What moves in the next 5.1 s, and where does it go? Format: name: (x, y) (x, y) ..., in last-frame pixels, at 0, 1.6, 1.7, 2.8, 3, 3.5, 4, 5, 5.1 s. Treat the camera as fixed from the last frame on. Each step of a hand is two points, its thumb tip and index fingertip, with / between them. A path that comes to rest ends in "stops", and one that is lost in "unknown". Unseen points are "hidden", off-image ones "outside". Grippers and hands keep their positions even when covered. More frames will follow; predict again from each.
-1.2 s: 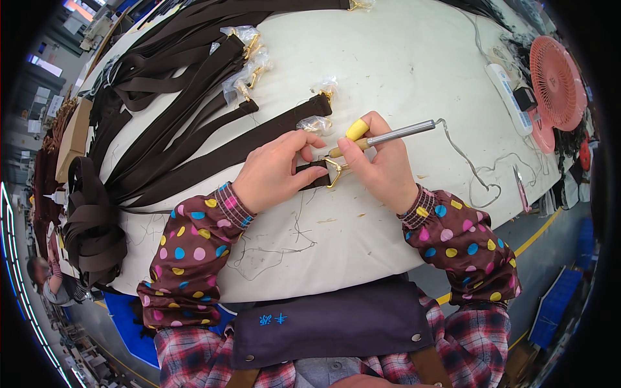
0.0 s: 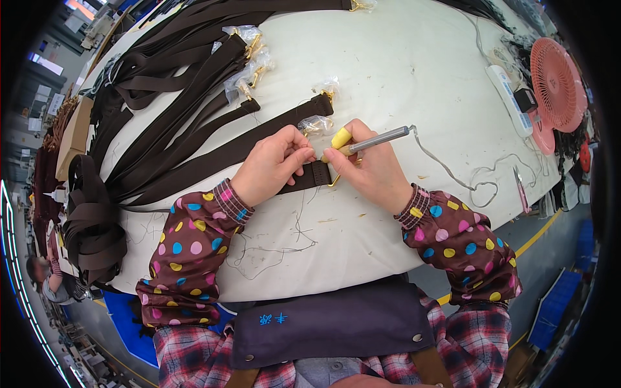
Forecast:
silver soldering pen with cord: (369, 143) (352, 170) (353, 169) (359, 157) (360, 154) (403, 141) (384, 149) (383, 149) (387, 144)
dark brown strap with gold clasp: (299, 178) (277, 240) stops
dark brown strap with gold clasp: (277, 125) (305, 195) (306, 192) (313, 168) (313, 173) (318, 181) (319, 180) (311, 181) (311, 181)
left hand: (309, 149)/(304, 153) (295, 195)/(289, 187) (298, 192)/(290, 183) (300, 185)/(306, 159) (320, 196)/(319, 158) (335, 191)/(326, 176) (324, 180)/(313, 172) (312, 167)/(305, 157) (307, 169)/(301, 154)
right hand: (327, 153)/(341, 148) (323, 185)/(325, 164) (325, 183)/(326, 162) (339, 161)/(345, 146) (340, 159)/(344, 144) (361, 146)/(353, 137) (341, 167)/(356, 163) stops

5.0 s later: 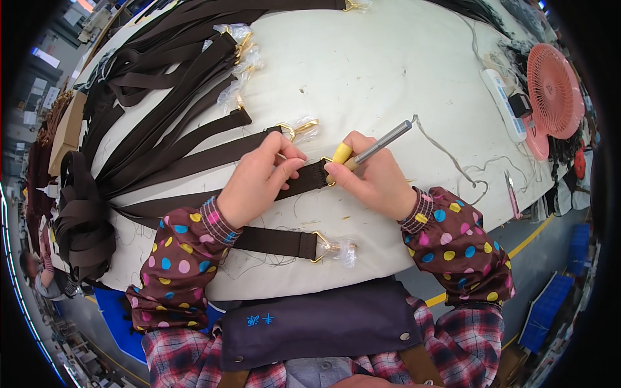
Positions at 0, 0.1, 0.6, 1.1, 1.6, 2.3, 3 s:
left hand: (300, 167)/(293, 157) (295, 170)/(289, 154) (308, 185)/(303, 176) (309, 183)/(304, 173) (304, 158)/(298, 157) stops
right hand: (327, 168)/(342, 163) (329, 165)/(342, 161) (324, 169)/(340, 164) (323, 171)/(341, 165) (327, 157)/(341, 151) stops

